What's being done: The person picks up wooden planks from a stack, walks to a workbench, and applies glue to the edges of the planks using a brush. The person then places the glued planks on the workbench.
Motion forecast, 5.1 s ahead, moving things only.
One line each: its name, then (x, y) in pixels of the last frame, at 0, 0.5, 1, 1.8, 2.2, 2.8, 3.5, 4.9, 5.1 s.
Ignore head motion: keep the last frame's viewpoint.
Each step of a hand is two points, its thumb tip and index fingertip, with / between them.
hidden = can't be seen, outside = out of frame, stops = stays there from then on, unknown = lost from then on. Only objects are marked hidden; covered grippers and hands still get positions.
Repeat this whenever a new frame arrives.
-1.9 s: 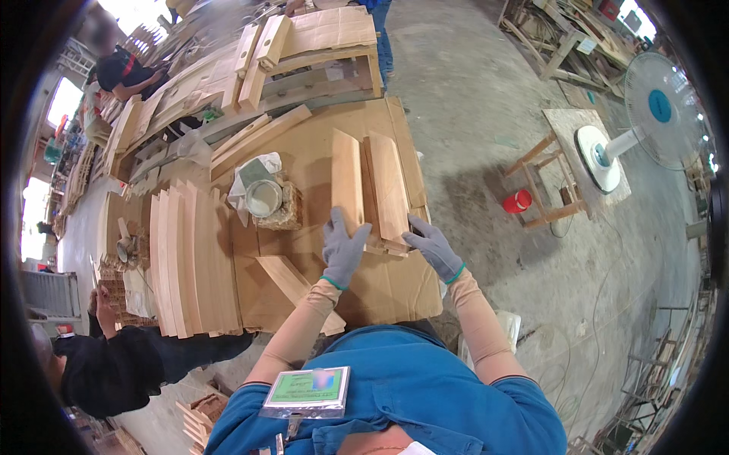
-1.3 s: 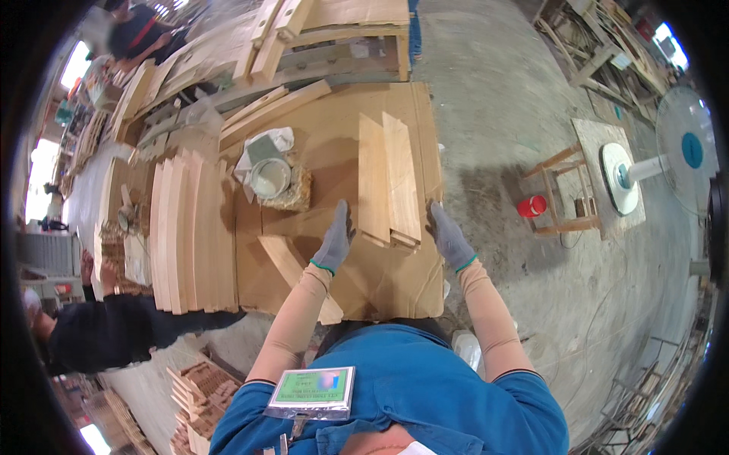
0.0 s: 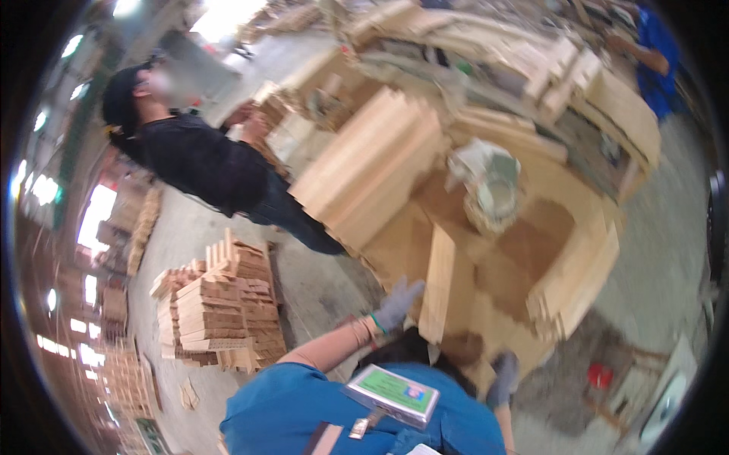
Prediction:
short mitred plank bundle: (436, 283) (438, 288) (562, 261) (587, 262) (582, 262) (540, 271) hidden hidden hidden
left hand: (424, 290)/(417, 278) (430, 306)/(431, 307) (530, 283)/(528, 286) (557, 312)/(552, 266) (558, 312)/(555, 267) (350, 312)/(356, 307) (305, 368)/(308, 374) (260, 450)/(262, 444) outside/(260, 449)
right hand: (508, 353)/(500, 353) (430, 325)/(441, 324) (530, 315)/(537, 311) (581, 295)/(615, 287) (585, 296)/(606, 285) (410, 321)/(415, 318) (294, 291)/(295, 285) (229, 411)/(233, 410) (221, 431)/(227, 430)

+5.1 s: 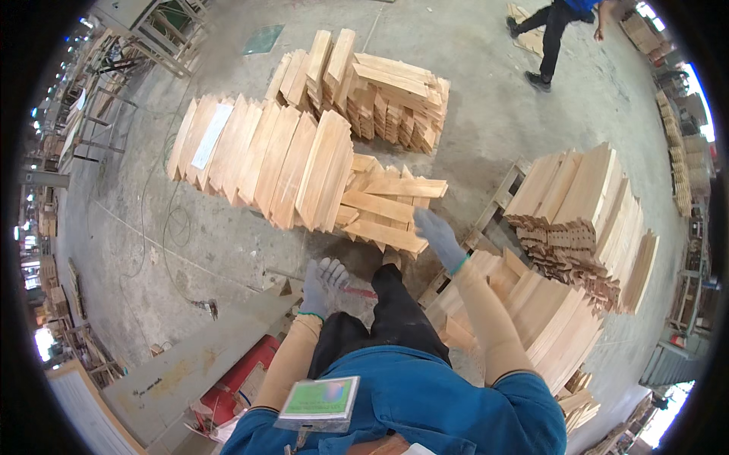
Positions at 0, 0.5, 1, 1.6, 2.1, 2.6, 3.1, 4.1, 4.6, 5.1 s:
short mitred plank bundle: hidden hidden hidden (339, 184) (346, 186) (358, 211) (349, 293) outside outside outside
short mitred plank bundle: (325, 171) (325, 171) (338, 180) (362, 197) (360, 189) (373, 225) (375, 313) outside outside outside
left hand: (312, 260)/(330, 259) (305, 227)/(321, 223) (337, 228)/(333, 220) (355, 246)/(343, 236) (346, 241)/(342, 235) (336, 254)/(338, 247) (342, 343)/(331, 329) outside outside outside
right hand: (419, 215)/(415, 213) (352, 104)/(353, 117) (352, 137)/(344, 126) (370, 147)/(370, 151) (349, 139)/(343, 140) (381, 162)/(375, 162) (377, 224)/(366, 216) (279, 450)/(287, 448) outside outside

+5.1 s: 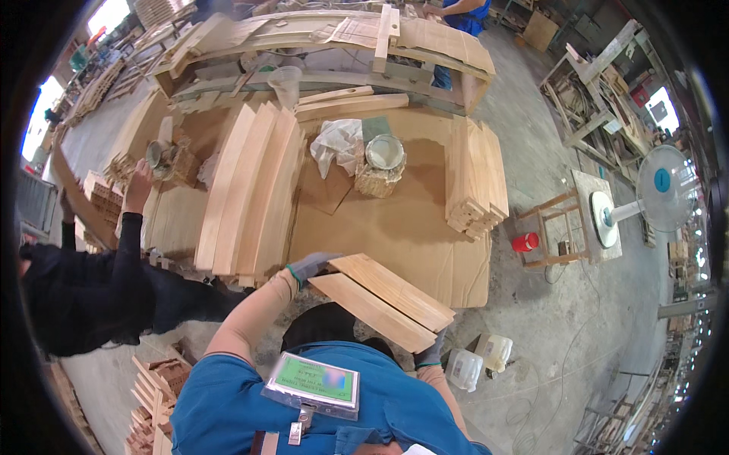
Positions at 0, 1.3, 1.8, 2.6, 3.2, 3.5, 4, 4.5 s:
short mitred plank bundle: (391, 291) (388, 266) (432, 271) (446, 235) (437, 206) (444, 172) (454, 173) (454, 173)
short mitred plank bundle: (371, 312) (385, 273) (385, 273) (385, 273) (385, 273) (385, 273) (385, 273) (369, 277)
left hand: (341, 256)/(349, 261) (404, 269)/(377, 253) (416, 267)/(410, 266) (417, 218)/(428, 227) (411, 201)/(419, 208) (429, 163)/(436, 174) (383, 231)/(358, 208) (345, 284)/(368, 273)
right hand: (449, 320)/(431, 307) (416, 310)/(413, 300) (454, 293)/(448, 295) (438, 286)/(431, 282) (432, 256)/(422, 256) (442, 227)/(435, 222) (462, 283)/(449, 281) (385, 274)/(372, 285)

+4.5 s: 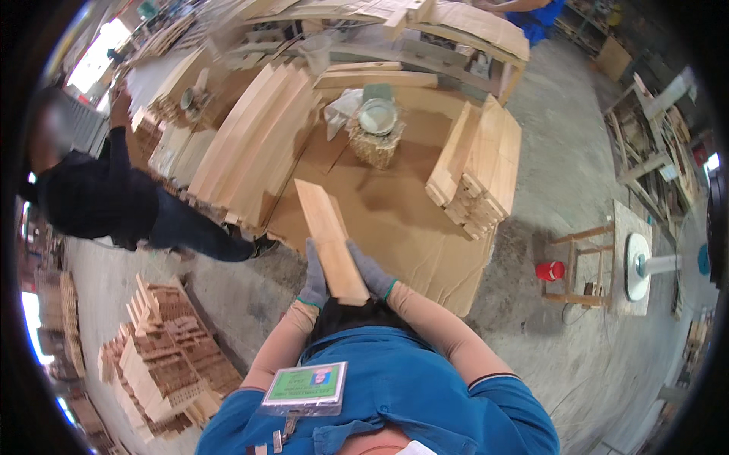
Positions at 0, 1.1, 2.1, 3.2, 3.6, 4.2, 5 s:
short mitred plank bundle: (330, 241) (459, 122) (471, 137) stops
left hand: (306, 243)/(339, 241) (449, 106)/(454, 125) (446, 142)/(439, 135) (365, 199)/(359, 177) (294, 222)/(287, 208) (192, 200)/(177, 186) (211, 120)/(231, 118)
right hand: (349, 243)/(342, 254) (453, 127)/(475, 133) (503, 142)/(512, 145) unknown

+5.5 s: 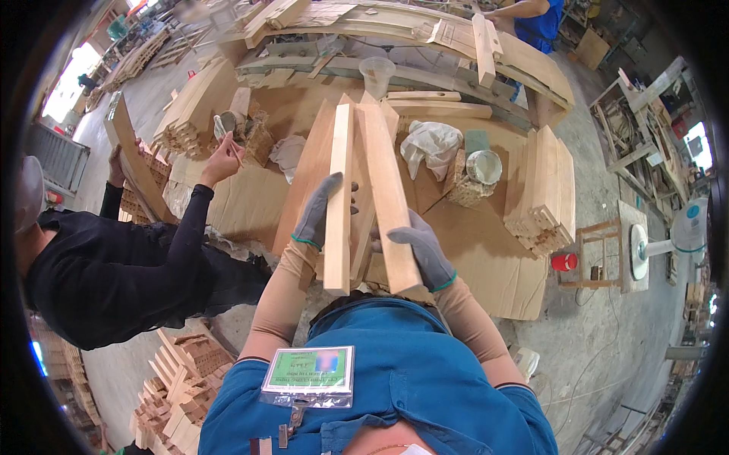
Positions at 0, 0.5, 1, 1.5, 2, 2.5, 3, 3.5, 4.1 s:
long wooden rail with two end holes: (339, 196) (381, 188) (487, 205) (484, 196) (339, 220) (406, 217) (401, 221) (413, 215) (441, 216)
long wooden rail with two end holes: (386, 196) (405, 192) (511, 219) (513, 205) (380, 222) (436, 220) (431, 223) (442, 217) (473, 217)
thin glue brush: (437, 202) (437, 202) (437, 201) (436, 200) (436, 199) (532, 189) (511, 189) (504, 189) (531, 196)
left hand: (338, 177)/(353, 185) (395, 194)/(398, 181) (461, 263)/(466, 225) (474, 246)/(468, 207) (364, 270)/(359, 240) (412, 261)/(406, 216) (409, 265)/(403, 219) (418, 256)/(414, 213) (445, 256)/(444, 210)
right hand: (392, 230)/(384, 210) (413, 228)/(427, 196) (486, 230)/(498, 194) (496, 222)/(493, 189) (430, 216)/(430, 193) (529, 180)/(524, 179) (505, 180)/(507, 179) (515, 187)/(513, 185) (543, 189)/(541, 195)

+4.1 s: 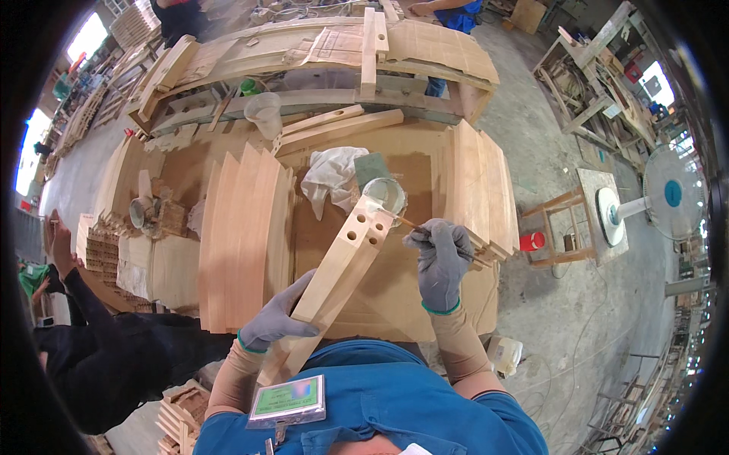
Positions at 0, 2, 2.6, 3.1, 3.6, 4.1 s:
long wooden rail with two end holes: (320, 284) (317, 305) (318, 304) (322, 297) (313, 297) (315, 295)
long wooden rail with two end holes: (338, 293) (337, 309) (341, 312) (343, 307) stops
thin glue brush: (431, 235) (409, 195) (411, 180) (420, 223) (442, 279) (444, 286)
left hand: (320, 335)/(325, 274) (326, 351)/(320, 286) (324, 360)/(319, 292) (324, 357)/(323, 290) (316, 358)/(320, 291) (314, 362)/(318, 293)
right hand: (440, 228)/(437, 237) (406, 195)/(420, 199) (382, 214)/(402, 216) (423, 214)/(444, 218) (415, 266)/(435, 269) (417, 281)/(434, 288)

